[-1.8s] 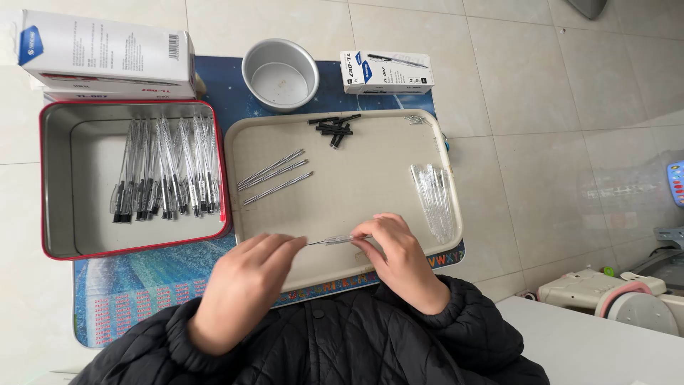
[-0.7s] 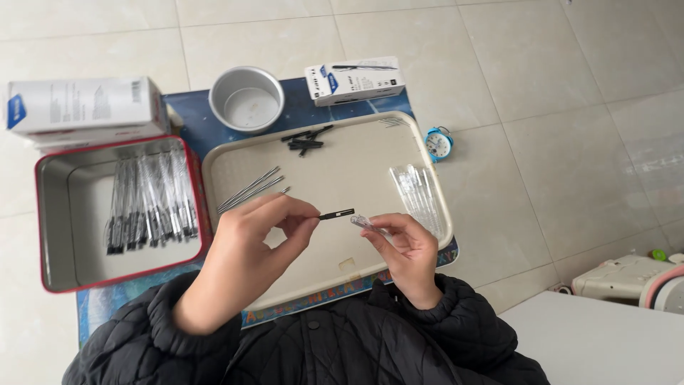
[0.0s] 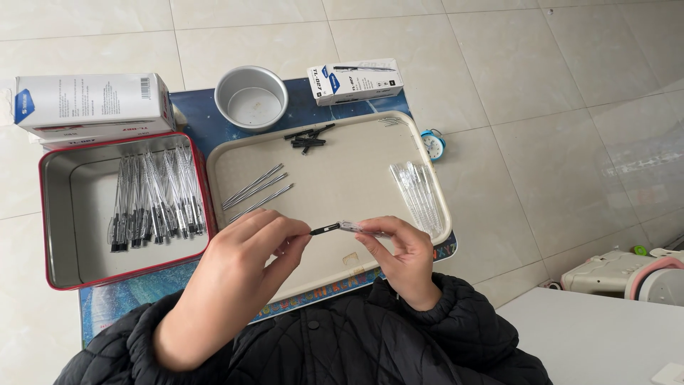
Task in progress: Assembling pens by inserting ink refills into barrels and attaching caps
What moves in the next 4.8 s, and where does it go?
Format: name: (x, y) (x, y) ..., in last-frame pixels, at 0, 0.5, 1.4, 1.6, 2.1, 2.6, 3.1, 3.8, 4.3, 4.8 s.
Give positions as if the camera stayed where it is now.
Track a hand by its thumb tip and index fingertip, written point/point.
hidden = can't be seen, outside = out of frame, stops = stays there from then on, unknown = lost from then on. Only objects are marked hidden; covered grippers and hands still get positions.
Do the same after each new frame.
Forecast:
clear pen barrel: (363, 229) (356, 251) (101, 192) (115, 210) (103, 216) hidden hidden hidden hidden hidden
black pen clicker cap: (325, 229) (338, 253) (97, 232) (111, 236) (100, 235) hidden hidden hidden hidden hidden
thin ink refill: hidden hidden hidden hidden hidden (261, 186) (267, 185) (357, 246) (338, 237) (310, 234)
small metal spring: hidden hidden hidden hidden hidden hidden (415, 146) (375, 205) (348, 215) (319, 212)
left hand: (304, 238)/(302, 240) (332, 263)/(340, 232) (98, 245)/(93, 253) (108, 259)/(107, 263) (258, 215)/(253, 217) (242, 213)/(244, 215) (242, 208)/(244, 212) (342, 282)/(359, 252) (332, 265)/(339, 245) (302, 260)/(309, 242)
right hand: (359, 237)/(363, 228) (348, 255)/(353, 247) (366, 230)/(365, 213) (381, 225)/(381, 214) (417, 151)/(419, 143) (415, 148)/(418, 146) (425, 149)/(416, 142) (376, 217)/(366, 207) (357, 226)/(350, 220) (394, 199)/(396, 200)

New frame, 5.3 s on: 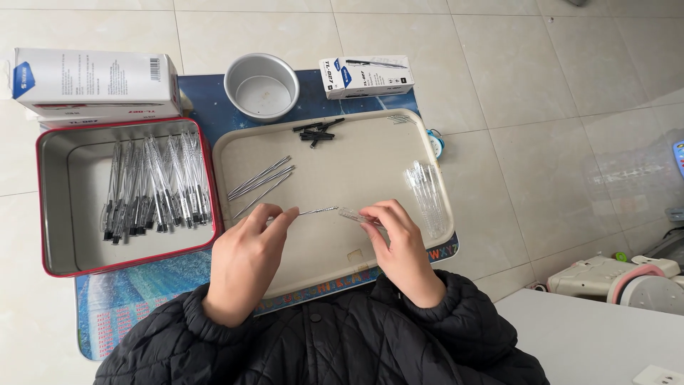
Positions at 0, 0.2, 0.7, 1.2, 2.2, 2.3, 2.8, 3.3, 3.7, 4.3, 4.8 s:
thin ink refill: (302, 213) (307, 215) (316, 217) hidden hidden hidden hidden hidden hidden hidden hidden
clear pen barrel: (361, 218) (364, 217) (365, 219) (404, 213) (399, 213) (395, 213) (377, 221) (354, 236) (350, 240) (346, 235) (135, 195)
black pen clicker cap: hidden hidden hidden hidden (324, 215) (324, 215) (324, 218) (326, 236) (334, 237) (332, 232) hidden
left hand: (263, 228)/(291, 212) (262, 231)/(293, 215) (270, 234)/(300, 213) (368, 176)/(356, 161) (311, 179)/(312, 175) (317, 203)/(317, 201) (314, 221)/(311, 224) (316, 232)/(318, 234) (317, 224)/(322, 199) (330, 240)/(328, 184) (119, 216)/(110, 223)
right hand: (366, 223)/(361, 215) (370, 222)/(365, 214) (370, 224)/(365, 216) (401, 216)/(401, 208) (395, 217)/(398, 209) (392, 219)/(394, 211) (376, 228)/(375, 219) (353, 238)/(348, 229) (347, 241)/(342, 233) (349, 238)/(341, 230) (401, 207)/(398, 193)

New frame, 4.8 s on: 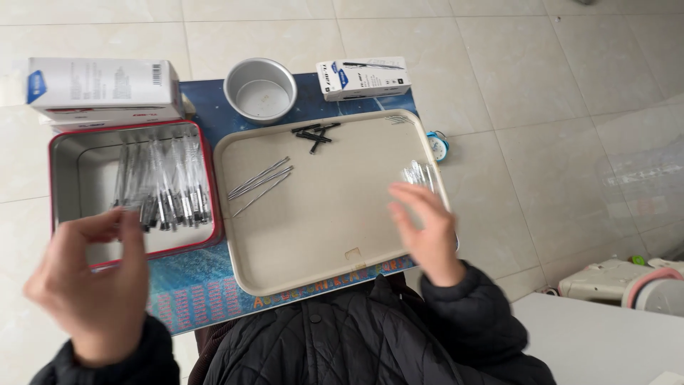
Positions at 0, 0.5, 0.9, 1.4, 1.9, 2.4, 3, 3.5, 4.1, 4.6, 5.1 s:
thin ink refill: (262, 195) (262, 195) (273, 185) (289, 204) (366, 241) (361, 241) (358, 237) (335, 230) (327, 229) (334, 236) hidden
small metal spring: hidden hidden hidden hidden (390, 202) (381, 201) (368, 217) (342, 215) (339, 217) hidden hidden
clear pen barrel: hidden hidden hidden hidden hidden hidden hidden (422, 197) (375, 219) (375, 228) (374, 225)
left hand: (124, 212)/(115, 219) (215, 216)/(215, 219) (249, 212)/(250, 209) (264, 223)/(265, 216) (347, 271)/(344, 267) (344, 272)/(339, 269) (343, 266)/(334, 265) (322, 258)/(319, 257) (300, 246)/(304, 245) (299, 249)/(298, 255) (365, 241)/(363, 173)
right hand: (395, 204)/(392, 190) (444, 157)/(442, 155) (413, 128)/(413, 123) (419, 132)/(419, 128) (394, 203)/(386, 205) (385, 210)/(375, 213) (370, 222)/(361, 225) (410, 198)/(414, 199) (381, 221)/(368, 216) (393, 227)/(372, 220) (377, 227)/(363, 219)

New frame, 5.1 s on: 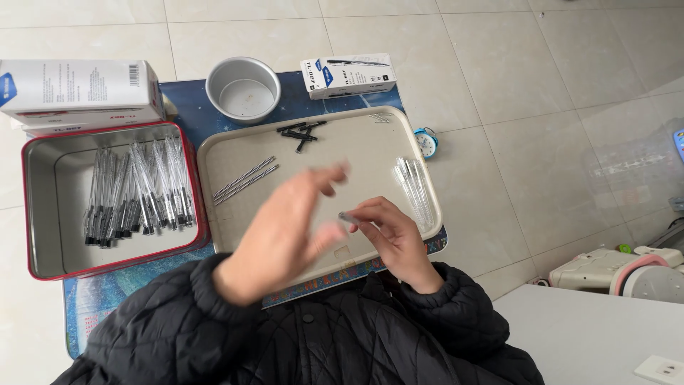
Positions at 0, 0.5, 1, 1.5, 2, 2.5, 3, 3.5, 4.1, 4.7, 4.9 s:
clear pen barrel: (357, 221) (371, 208) (352, 214) (333, 228) (328, 233) (322, 231) (276, 206) (115, 211) hidden hidden hidden
black pen clicker cap: hidden hidden (309, 187) (294, 220) (301, 227) (308, 225) (240, 211) (113, 238) hidden hidden hidden
thin ink refill: hidden hidden (274, 226) (274, 226) (274, 226) (274, 226) (274, 226) (274, 226) (285, 217) (282, 212) (283, 212)
left hand: (344, 237)/(341, 169) (288, 151)/(287, 150) (299, 184)/(299, 182) (273, 211)/(277, 211) (288, 218)/(280, 210) (298, 211)/(297, 219) (220, 216)/(223, 213) (125, 222)/(118, 221) (269, 217)/(262, 221) stops
right hand: (360, 223)/(346, 216) (378, 215)/(365, 208) (360, 222)/(352, 213) (338, 233)/(327, 228) (326, 231)/(316, 225) (323, 228)/(313, 221) (339, 231)/(338, 201) (354, 224)/(350, 204) (407, 132)/(404, 127) (389, 118)/(387, 115) (390, 120)/(389, 118)

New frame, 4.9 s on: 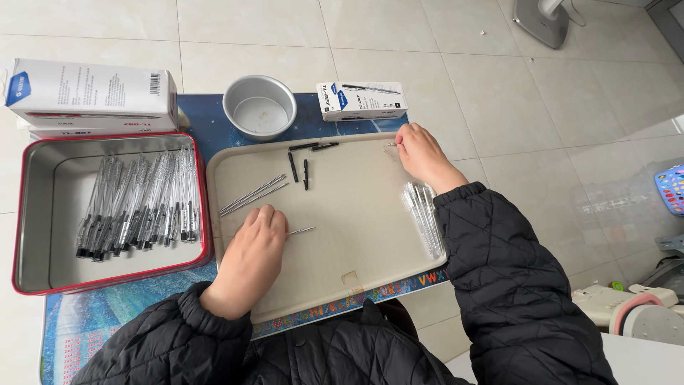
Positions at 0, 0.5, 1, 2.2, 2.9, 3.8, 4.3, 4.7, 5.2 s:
thin ink refill: (298, 231) (299, 232) (298, 232) (387, 280) (382, 271) (339, 254) (346, 252) hidden hidden
small metal spring: hidden (399, 150) (393, 151) (402, 241) (383, 253) (345, 243) hidden hidden hidden
clear pen barrel: hidden hidden hidden hidden hidden (366, 245) (360, 244) (371, 232) (381, 233)
black pen clicker cap: (306, 174) (306, 174) (306, 174) (306, 174) (306, 174) (306, 174) (306, 174) (314, 174) (324, 174)
left hand: (282, 236)/(274, 239) (283, 236)/(274, 240) (283, 236)/(273, 241) (365, 288)/(385, 272) (358, 282)/(371, 268) (302, 255)/(325, 246) (300, 248)/(330, 243) (343, 183)/(354, 173) (310, 178)/(309, 174)
right hand: (401, 146)/(400, 144) (406, 154)/(398, 145) (401, 155)/(402, 156) (402, 242)/(396, 240) (387, 261)/(374, 251) (375, 251)/(371, 245) (366, 248)/(369, 246) (374, 236)/(368, 231) (384, 236)/(379, 231)

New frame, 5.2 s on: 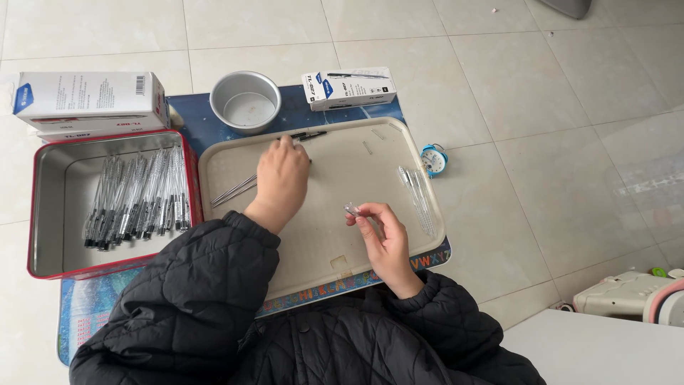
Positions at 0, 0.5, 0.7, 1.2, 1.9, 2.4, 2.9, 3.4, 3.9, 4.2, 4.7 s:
clear pen barrel: (358, 214) (346, 237) (325, 251) (313, 263) (323, 256) (314, 257) (110, 211) hidden hidden hidden hidden
black pen clicker cap: (309, 161) (291, 229) (260, 246) (250, 266) (303, 251) (296, 253) (100, 241) hidden hidden hidden hidden
thin ink refill: hidden (239, 192) (239, 192) (239, 192) (239, 192) (239, 192) (239, 192) (239, 192) (271, 188) (277, 202) (300, 209)
small metal spring: (368, 148) (368, 148) (368, 148) (368, 148) (368, 148) (368, 148) (368, 148) (368, 148) (368, 148) (357, 155) (336, 168)
left hand: (296, 166)/(294, 162) (286, 235)/(289, 211) (249, 248)/(242, 241) (237, 271)/(248, 250) (289, 264)/(292, 226) (297, 261)/(294, 239) (109, 230)/(98, 242) (221, 209)/(221, 196) (251, 197)/(253, 200) (270, 211)/(260, 204) (294, 223)/(301, 212)
right hand: (360, 217)/(356, 213) (350, 242)/(345, 234) (328, 257)/(323, 248) (312, 268)/(307, 259) (327, 256)/(322, 249) (320, 261)/(317, 255) (385, 218)/(384, 211) (406, 208)/(406, 201) (401, 185)/(402, 176) (364, 153)/(370, 143) (346, 173)/(336, 172)

